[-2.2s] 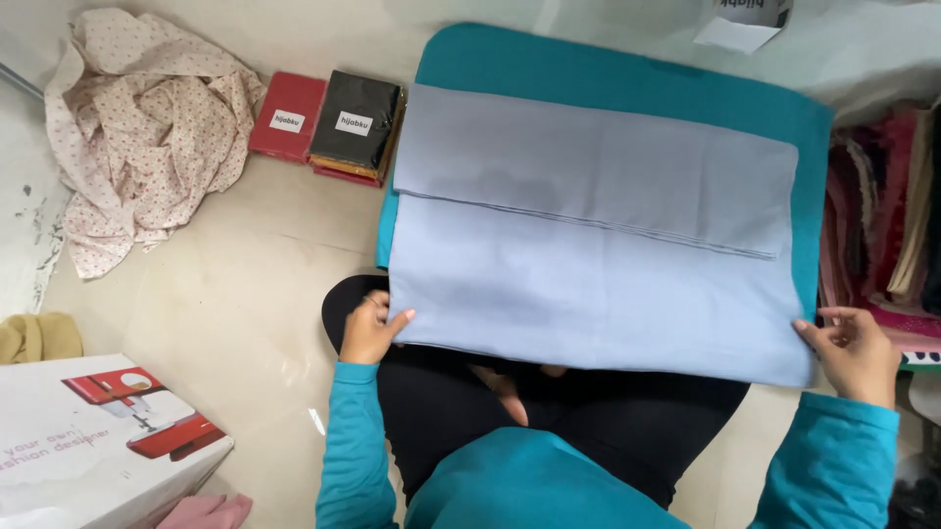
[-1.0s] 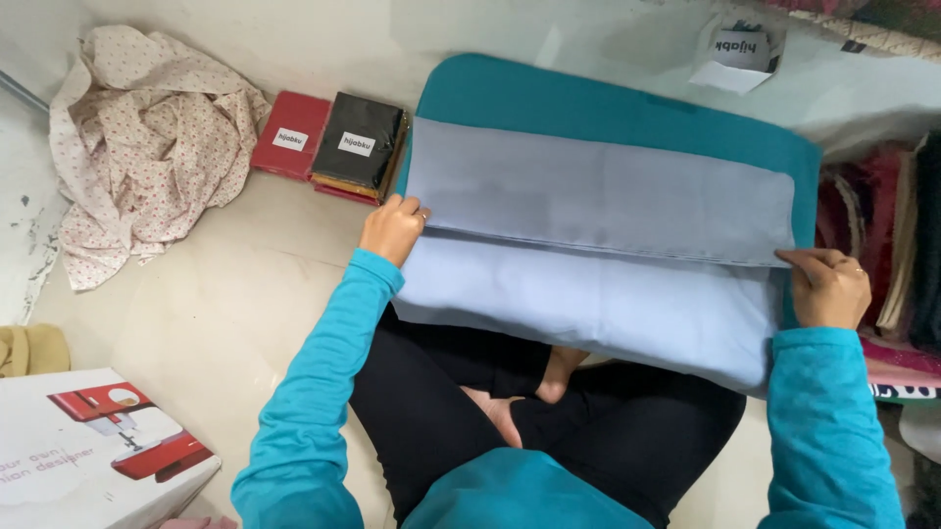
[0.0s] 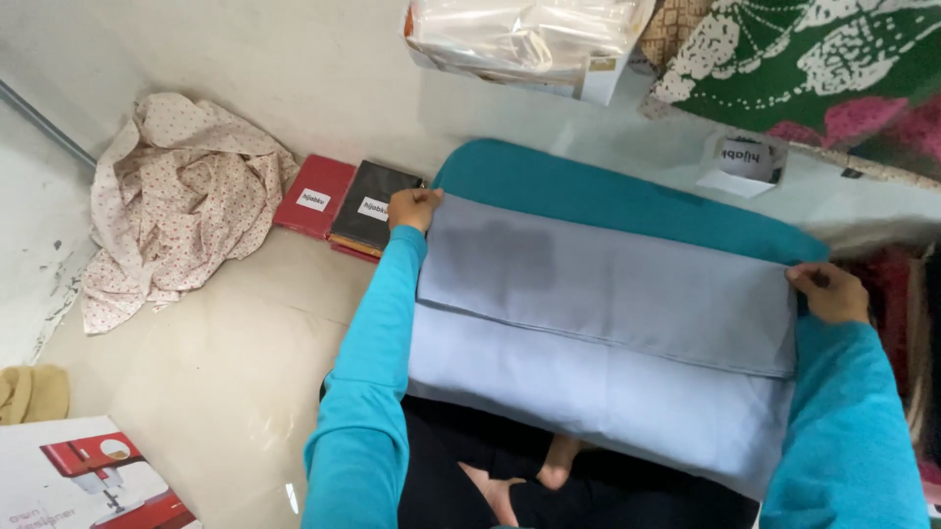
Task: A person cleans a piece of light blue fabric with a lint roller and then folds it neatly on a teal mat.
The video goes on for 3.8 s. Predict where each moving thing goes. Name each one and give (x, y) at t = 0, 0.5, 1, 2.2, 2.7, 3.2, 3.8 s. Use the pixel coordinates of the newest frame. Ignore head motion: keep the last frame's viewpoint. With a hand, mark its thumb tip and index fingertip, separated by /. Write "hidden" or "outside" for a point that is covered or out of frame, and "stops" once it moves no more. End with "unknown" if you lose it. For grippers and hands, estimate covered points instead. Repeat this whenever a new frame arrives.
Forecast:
lint roller with gray handle: hidden hidden hidden hidden outside outside (756, 279)
left hand: (440, 194)/(436, 201) (447, 192)/(436, 194) (528, 251)/(512, 218) (503, 235)/(493, 205) (531, 267)/(520, 227) (546, 282)/(537, 245) (545, 284)/(537, 248)
right hand: (790, 277)/(796, 276) (676, 261)/(677, 241) (556, 259)/(570, 226) (704, 305)/(733, 278) outside outside (754, 320)/(770, 293)

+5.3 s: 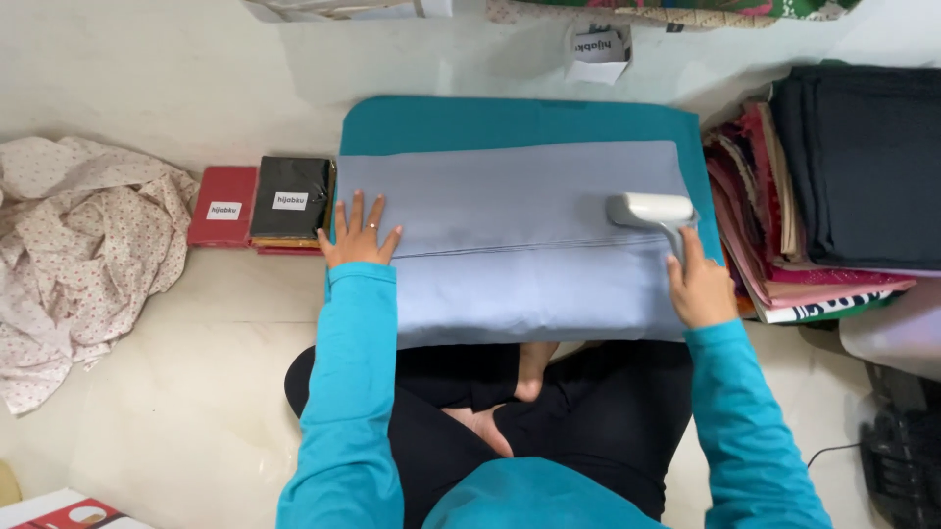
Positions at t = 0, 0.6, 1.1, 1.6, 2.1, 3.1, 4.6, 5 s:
lint roller with gray handle: (660, 217) (609, 188) (597, 176) (583, 216) (539, 150) (498, 148) (450, 199) (542, 202)
left hand: (399, 228)/(382, 198) (397, 229)/(380, 200) (398, 228)/(382, 199) (393, 226)/(379, 198) (388, 228)/(375, 200) (375, 227)/(361, 198) (344, 233)/(352, 200) (337, 239)/(351, 208)
right hand: (668, 260)/(677, 230) (620, 234)/(630, 202) (610, 216)/(618, 184) (597, 260)/(606, 227) (552, 188)/(559, 158) (510, 187)/(519, 159) (511, 202)/(481, 186) (609, 212)/(573, 189)

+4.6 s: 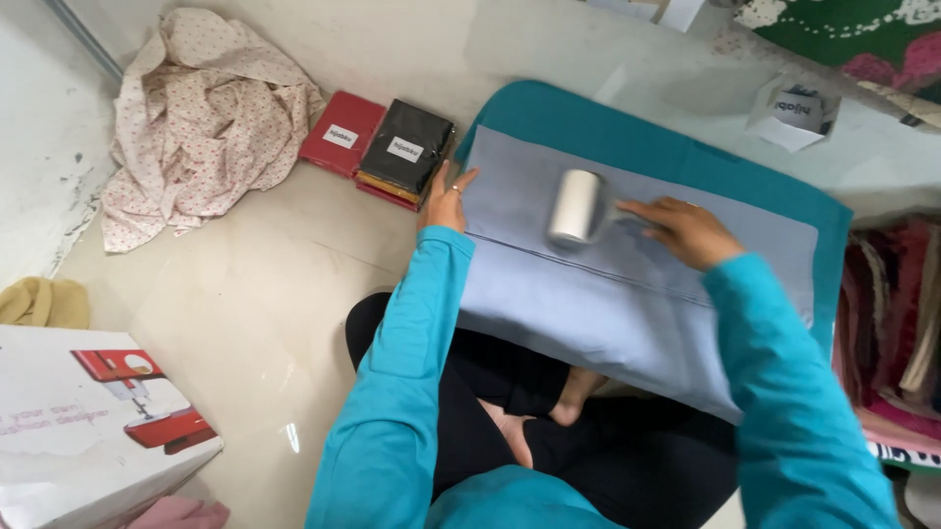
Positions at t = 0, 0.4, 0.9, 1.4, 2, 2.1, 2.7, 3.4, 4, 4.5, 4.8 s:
lint roller with gray handle: (588, 209) (679, 245) (492, 192) (573, 216) (518, 155) (553, 173) (760, 278) (516, 201) (535, 166) (524, 159) (596, 219)
left hand: (456, 199)/(476, 170) (449, 202)/(474, 178) (477, 189)/(454, 151) (478, 195)/(482, 173) (479, 197)/(464, 168) (484, 202)/(463, 172) (477, 200)/(464, 169) (459, 195)/(453, 168) (468, 194)/(468, 172) (455, 186)/(459, 169) (449, 189)/(459, 168)
right hand: (646, 233)/(621, 205) (745, 281)/(716, 243) (550, 215)/(521, 190) (632, 248)/(607, 217) (574, 183)/(552, 150) (606, 201)/(585, 171) (837, 322)/(811, 284) (576, 221)/(548, 194) (585, 200)/(565, 169) (569, 202)/(555, 168) (654, 264)/(631, 226)

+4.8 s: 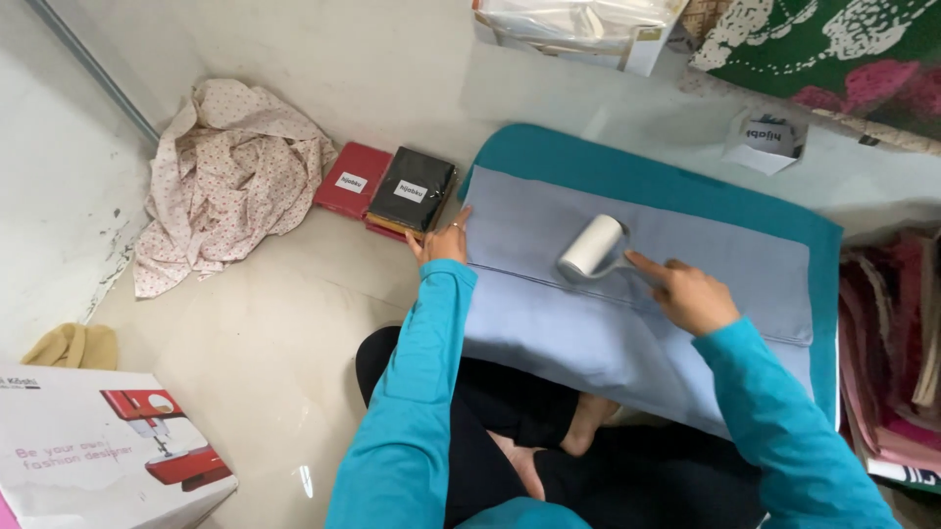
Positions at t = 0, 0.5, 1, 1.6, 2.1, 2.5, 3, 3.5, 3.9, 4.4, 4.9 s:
lint roller with gray handle: (598, 251) (635, 216) (694, 298) (748, 252) (786, 311) (787, 261) (748, 302) (555, 223) (498, 197) (493, 236) (750, 302)
left hand: (459, 229)/(468, 209) (458, 225)/(465, 209) (456, 229)/(463, 209) (454, 226)/(462, 209) (451, 233)/(458, 212) (450, 232)/(444, 213) (478, 182)/(463, 181) (467, 184)/(461, 184) (466, 204)/(454, 204) (444, 252)/(445, 247) (438, 250)/(459, 239)
right hand: (657, 292)/(632, 257) (664, 268)/(660, 233) (718, 368)/(719, 324) (751, 308)/(763, 273) (786, 374)/(805, 330) (787, 328)/(805, 282) (810, 364)/(795, 317) (615, 240)/(584, 217) (555, 219)/(523, 196) (556, 245)/(522, 227) (838, 338)/(791, 299)

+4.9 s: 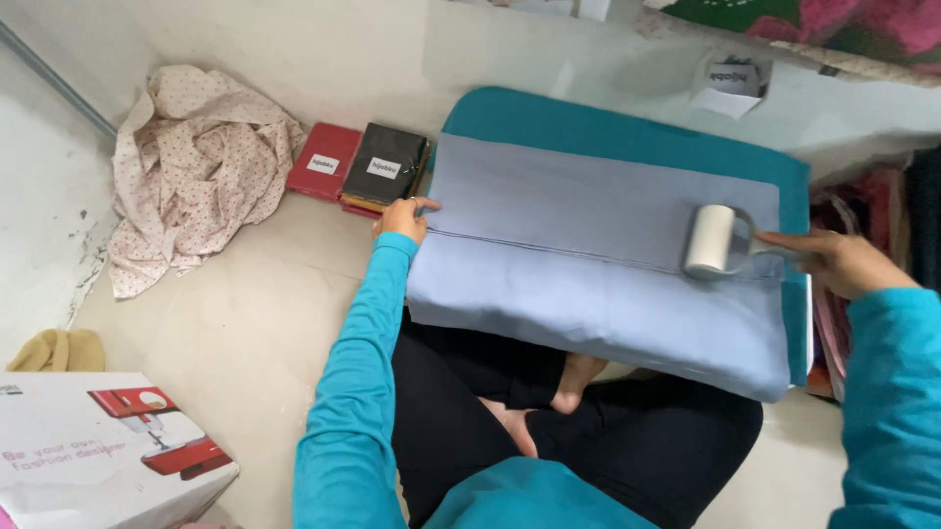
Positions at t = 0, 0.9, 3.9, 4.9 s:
light blue fabric: (600, 260) (600, 260) (609, 252) (617, 244)
lint roller with gray handle: (726, 242) (626, 186) hidden hidden
left hand: (416, 223)/(435, 209) (528, 188)/(516, 159) (441, 314)/(425, 308) (422, 294)/(427, 273)
right hand: (812, 268)/(766, 235) (678, 228)/(659, 196) (841, 230)/(850, 205) (781, 356)/(780, 335)

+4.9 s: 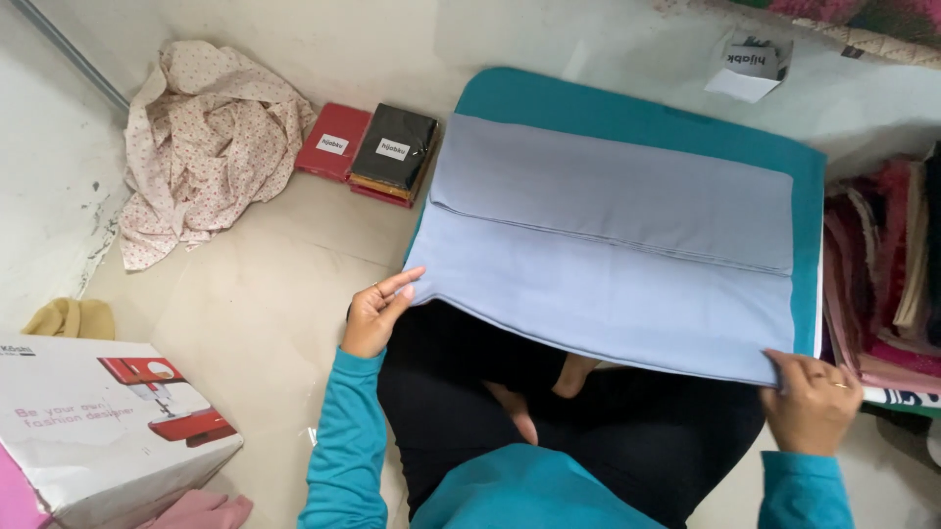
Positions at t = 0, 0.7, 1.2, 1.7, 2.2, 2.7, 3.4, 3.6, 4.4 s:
light blue fabric: (613, 250) (615, 200) (601, 189) (601, 194) (599, 197) (607, 191) (657, 208) (656, 233) (620, 233)
left hand: (411, 293)/(419, 272) (424, 148)/(419, 135) (438, 123)/(432, 120) (449, 137)/(438, 129) (459, 132)/(443, 131) (450, 119)/(443, 125) (405, 130)/(408, 125) (422, 131)/(418, 126) (461, 191)/(439, 168)
right hand: (778, 372)/(778, 349) (835, 200)/(838, 190) (772, 175)/(785, 181) (764, 176)/(789, 174) (771, 182)/(776, 160) (780, 177)/(787, 182) (920, 233)/(920, 221) (909, 231)/(912, 230) (798, 260)/(821, 255)

